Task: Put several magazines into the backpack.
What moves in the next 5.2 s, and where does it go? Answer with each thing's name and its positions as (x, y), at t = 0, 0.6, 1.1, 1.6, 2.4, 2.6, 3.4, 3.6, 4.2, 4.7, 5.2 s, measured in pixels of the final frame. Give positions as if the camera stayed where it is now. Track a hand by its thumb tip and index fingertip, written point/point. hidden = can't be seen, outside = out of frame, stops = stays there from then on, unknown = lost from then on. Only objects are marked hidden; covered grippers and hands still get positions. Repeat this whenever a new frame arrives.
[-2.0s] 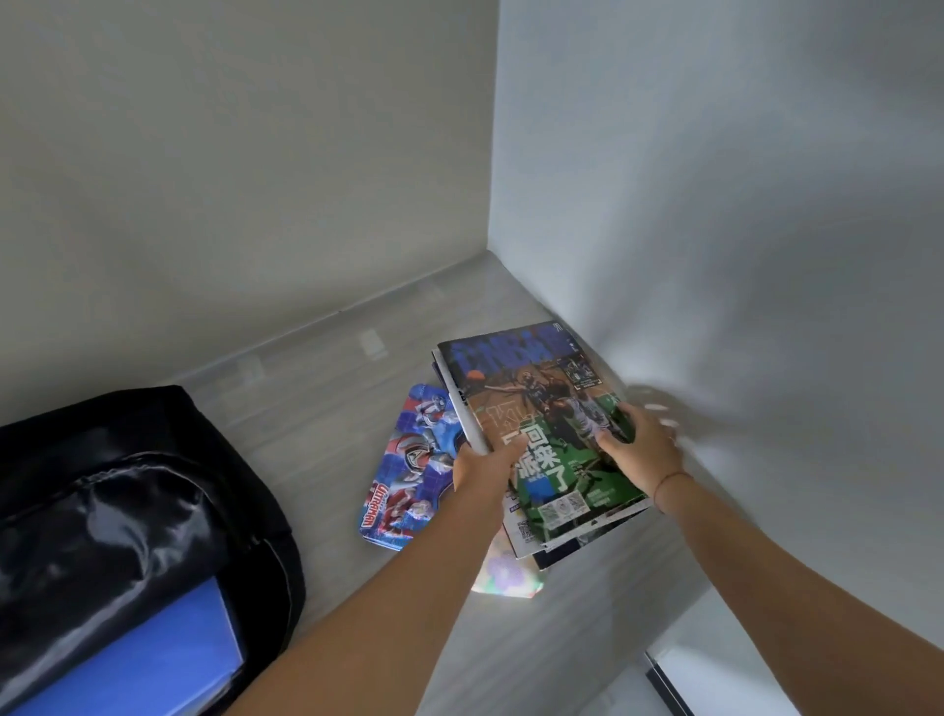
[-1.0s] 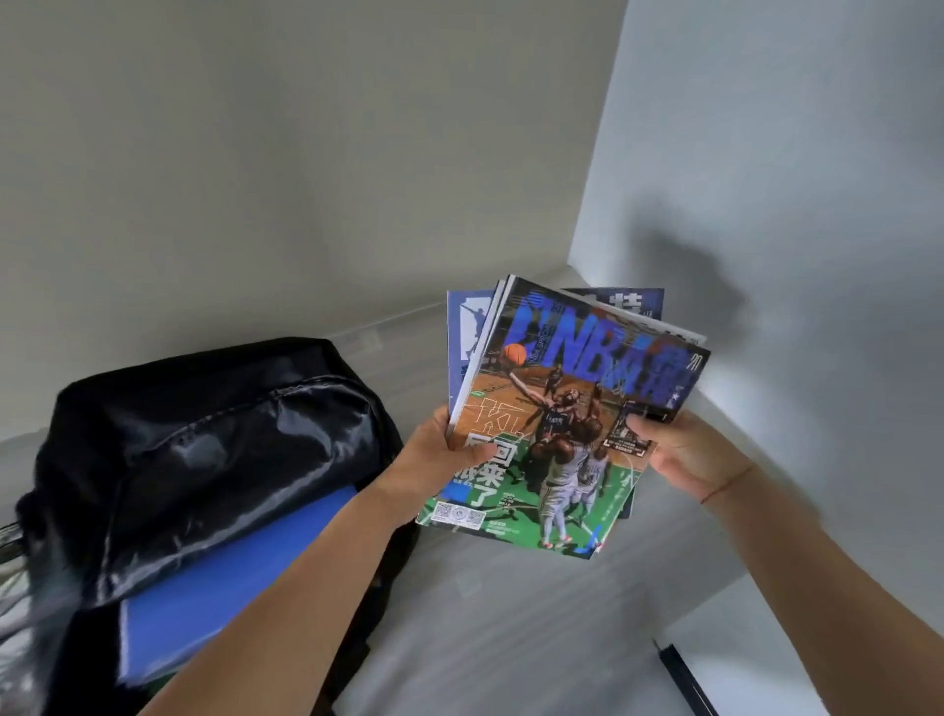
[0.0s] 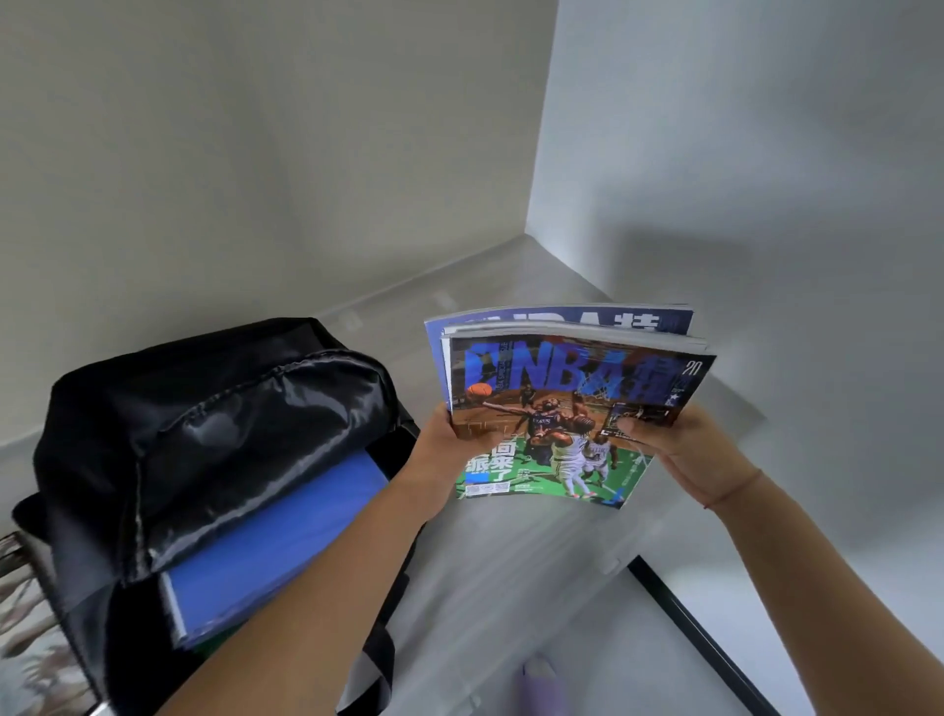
stack of NBA magazines: (568, 412) (569, 404) (468, 490) (357, 617) (281, 537) (276, 522) (280, 477) (282, 473) (175, 547) stops
stack of magazines with a woman on the cover: (32, 642) (32, 642) (32, 642) (32, 642) (32, 642) (32, 642) (32, 642) (32, 642) outside outside outside
black Nike backpack: (229, 495) (229, 495) (229, 495) (279, 470) (277, 499) (271, 503) (261, 508) (259, 510) (221, 501) stops
left hand: (500, 444)/(493, 407) (519, 414)/(512, 395) (316, 487)/(283, 478) (180, 386)/(179, 397) (169, 433)/(179, 436) (180, 427)/(188, 429) (178, 436)/(188, 444) (187, 446)/(195, 447) outside outside outside
right hand: (624, 428)/(609, 387) (597, 447)/(592, 434) (528, 485)/(508, 479) (408, 582)/(403, 572) (343, 554)/(366, 476) (345, 515)/(348, 447) (348, 470)/(367, 442) (346, 472)/(363, 462) outside outside outside

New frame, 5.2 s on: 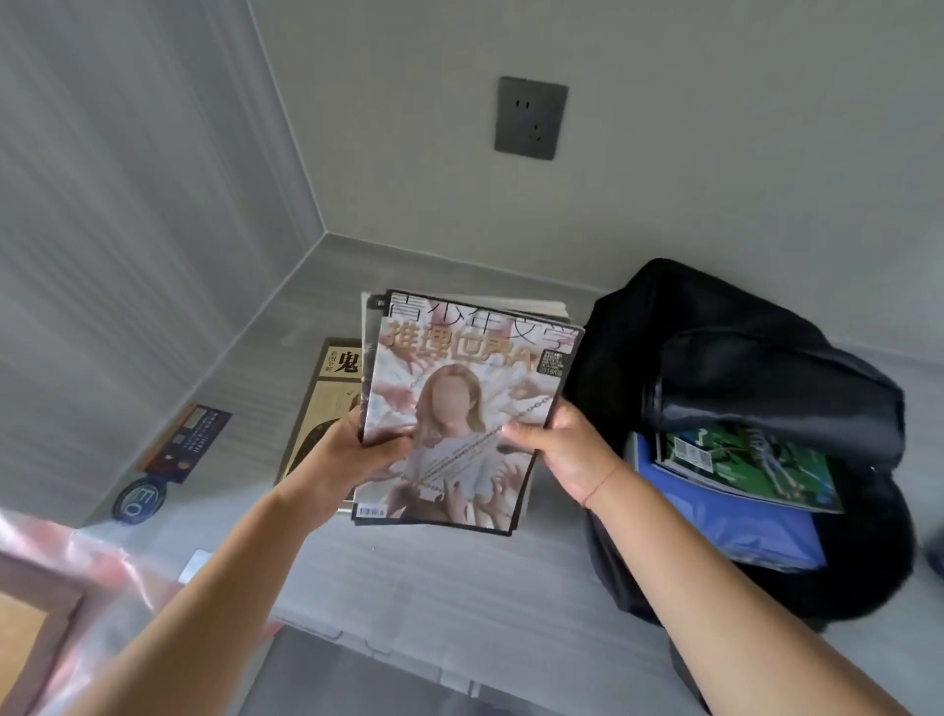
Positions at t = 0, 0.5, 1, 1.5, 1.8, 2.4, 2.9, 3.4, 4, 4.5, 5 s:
stack of magazines with a woman on the cover: (460, 413) (508, 471) (619, 440) outside (931, 651) (780, 493) (763, 479) (745, 431) (770, 442) stops
beige book with a robed man on the cover: (330, 406) (330, 406) (330, 406) (330, 406) (330, 406) (330, 406) (330, 406) (330, 406) (330, 406) (374, 425) (539, 416)
black Nike backpack: (737, 443) (737, 443) (737, 443) (737, 443) (713, 454) (732, 463) (720, 460) (706, 460) (731, 444) stops
left hand: (418, 447)/(420, 426) (479, 505)/(468, 465) (566, 432)/(559, 432) (705, 429)/(720, 356) (739, 381)/(722, 380) (782, 354)/(736, 371) (772, 349)/(733, 366) (757, 346)/(727, 359) (463, 391)/(453, 377) (322, 425)/(311, 448) (485, 425)/(470, 456)
right hand: (503, 430)/(501, 402) (541, 494)/(537, 457) (670, 454)/(659, 437) outside/(925, 604) outside/(921, 657) (819, 491)/(809, 481) (808, 551)/(812, 527) (817, 436)/(816, 439) (496, 452)/(502, 432) (414, 435)/(414, 444) (593, 468)/(593, 429)

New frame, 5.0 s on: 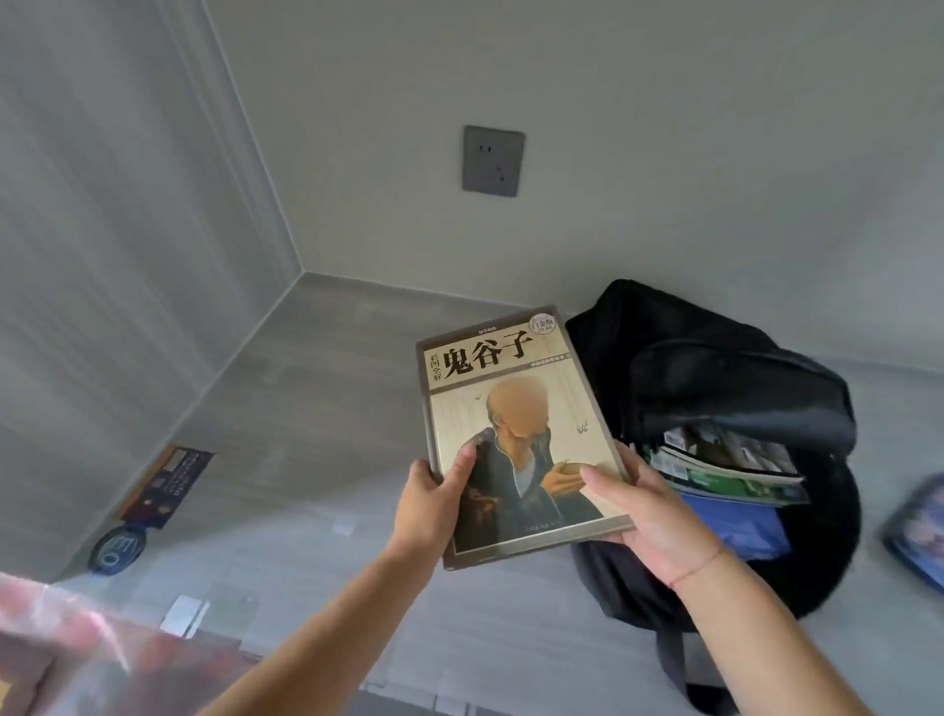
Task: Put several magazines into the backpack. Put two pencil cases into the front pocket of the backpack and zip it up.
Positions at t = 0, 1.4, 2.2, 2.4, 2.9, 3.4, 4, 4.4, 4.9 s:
beige book with a robed man on the cover: (519, 433) (794, 560) (735, 438) (739, 444) (770, 463) hidden hidden hidden hidden
black Nike backpack: (715, 450) (680, 458) (686, 466) (686, 466) (690, 464) (696, 464) (696, 453) stops
left hand: (468, 443)/(456, 475) (724, 354)/(721, 350) (717, 387)/(720, 376) (720, 415)/(716, 395) (693, 373)/(686, 375) (652, 551)/(673, 550) outside outside (792, 371)/(813, 370)
right hand: (571, 475)/(569, 439) (889, 648)/(839, 603) (769, 455)/(761, 461) (773, 475)/(768, 481) (824, 402)/(832, 391) (859, 583)/(793, 549) outside outside outside

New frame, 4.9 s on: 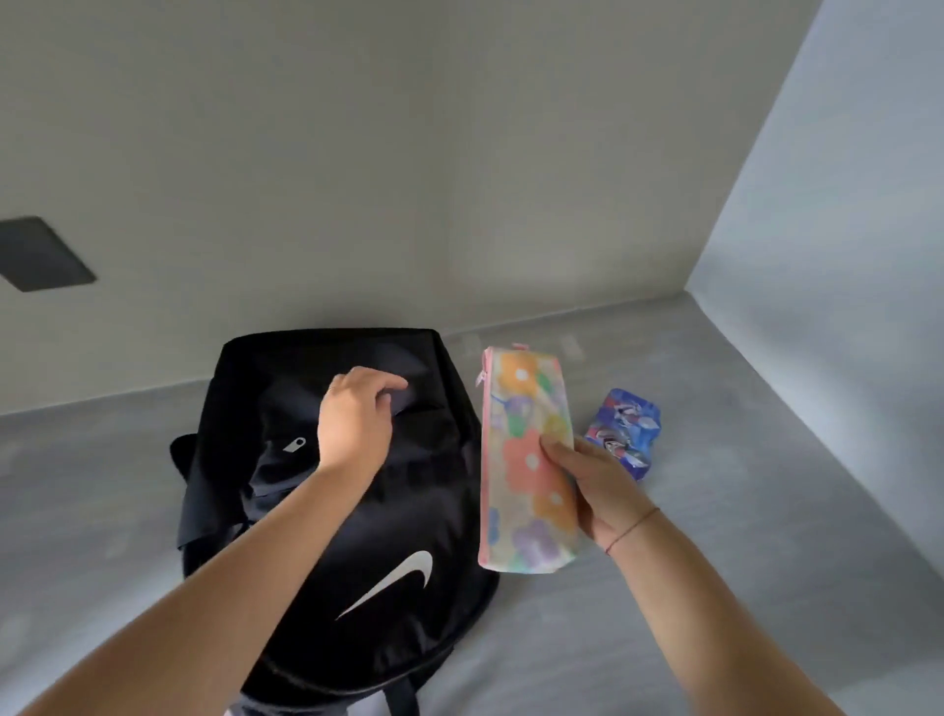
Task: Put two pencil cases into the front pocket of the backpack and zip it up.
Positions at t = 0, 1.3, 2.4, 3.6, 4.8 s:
floral pencil pouch: (527, 459) (337, 472) (317, 421) hidden hidden
blue Ultraman pencil case: (622, 435) (622, 435) (622, 435) (602, 454) (318, 523)
black Nike backpack: (339, 502) (329, 522) (331, 518) (334, 487) (348, 504)
left hand: (377, 393)/(401, 382) (300, 398)/(314, 379) (264, 430)/(269, 432) (556, 462)/(544, 445) (296, 435)/(294, 404)
right hand: (539, 438)/(525, 440) (370, 450)/(363, 457) (304, 422)/(299, 417) (618, 459)/(617, 464) (364, 508)/(355, 529)

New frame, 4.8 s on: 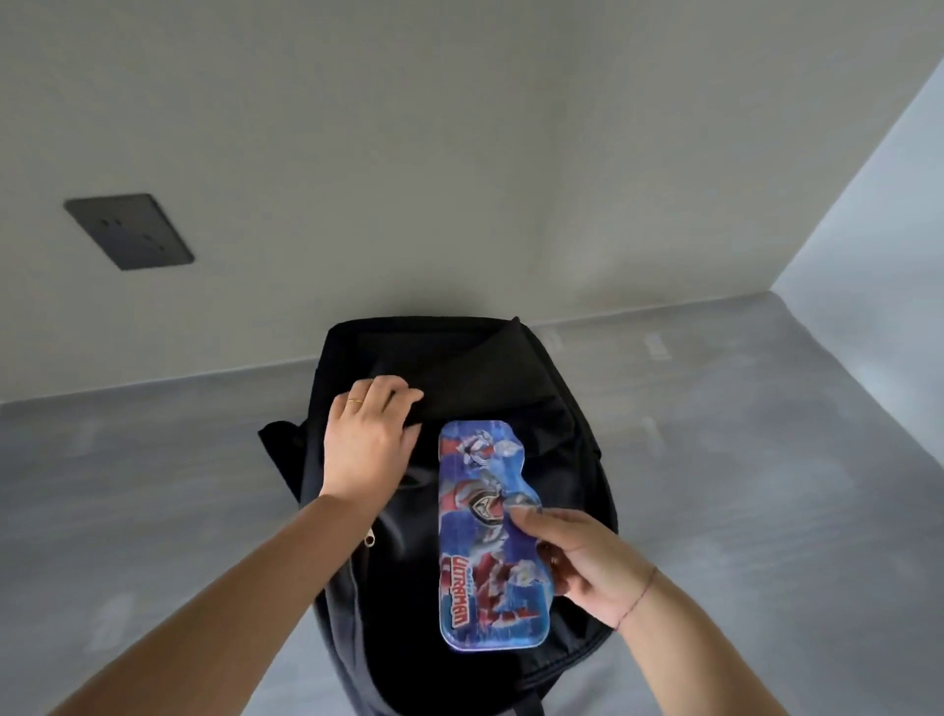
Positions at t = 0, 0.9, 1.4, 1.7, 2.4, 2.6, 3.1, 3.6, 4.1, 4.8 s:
blue Ultraman pencil case: (490, 531) (442, 440) (447, 419) (435, 427) (447, 410) (455, 406) (453, 434) stops
left hand: (409, 430)/(410, 397) (385, 432)/(385, 426) (391, 425)/(390, 426) (379, 428)/(379, 418) (394, 424)/(386, 409) (401, 422)/(394, 403) (409, 445)/(386, 415) (406, 474)/(370, 440) (388, 470)/(383, 451) (395, 456)/(389, 446)
right hand: (507, 513)/(494, 533) (484, 421)/(483, 443) (467, 393)/(455, 413) (461, 411)/(455, 423) (454, 422)/(477, 411) (467, 438)/(482, 405) (501, 468)/(505, 467) (388, 435)/(383, 419) (401, 455)/(396, 438) (406, 424)/(405, 425)

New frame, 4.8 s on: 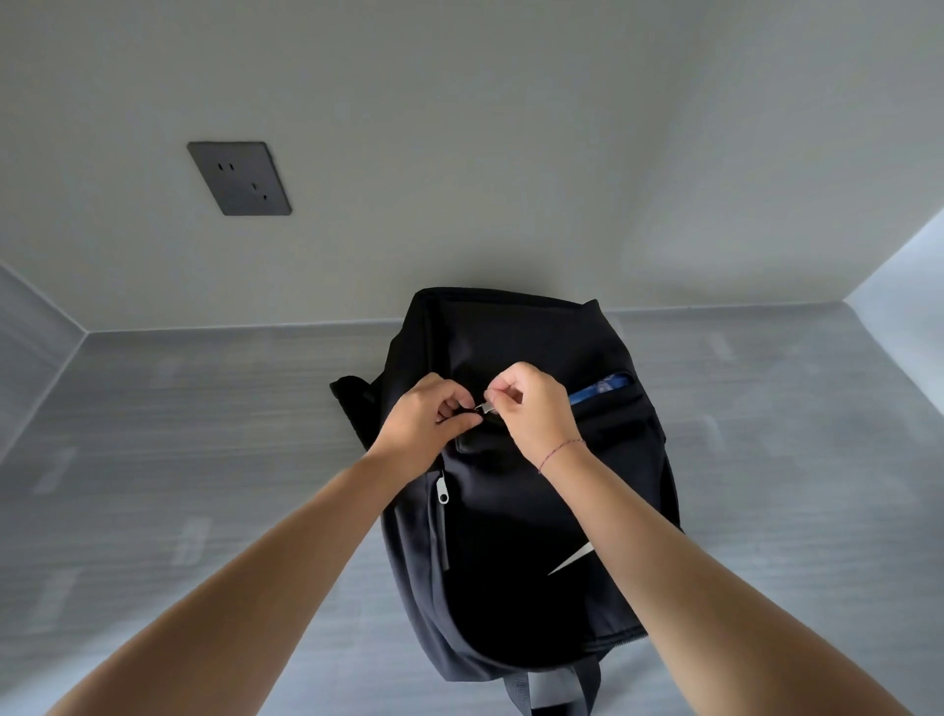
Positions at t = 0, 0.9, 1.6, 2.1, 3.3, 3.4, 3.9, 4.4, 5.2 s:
black Nike backpack: (524, 472) (527, 472) (538, 469) (522, 475) (523, 501) (528, 505) (535, 503) (545, 496) (540, 472)
left hand: (477, 418)/(471, 408) (561, 397)/(551, 381) (485, 382)/(477, 373) (426, 483)/(414, 465) (513, 562)/(511, 527) (528, 617)/(527, 594) (488, 619)/(488, 580) (647, 640)/(626, 628) (684, 543)/(673, 549)
right hand: (491, 388)/(489, 390) (594, 378)/(593, 381) (628, 386)/(652, 373) (440, 486)/(447, 463) (534, 627)/(544, 654) (536, 633)/(546, 657) (702, 651)/(711, 673) (733, 559)/(745, 579) (687, 445)/(689, 454)

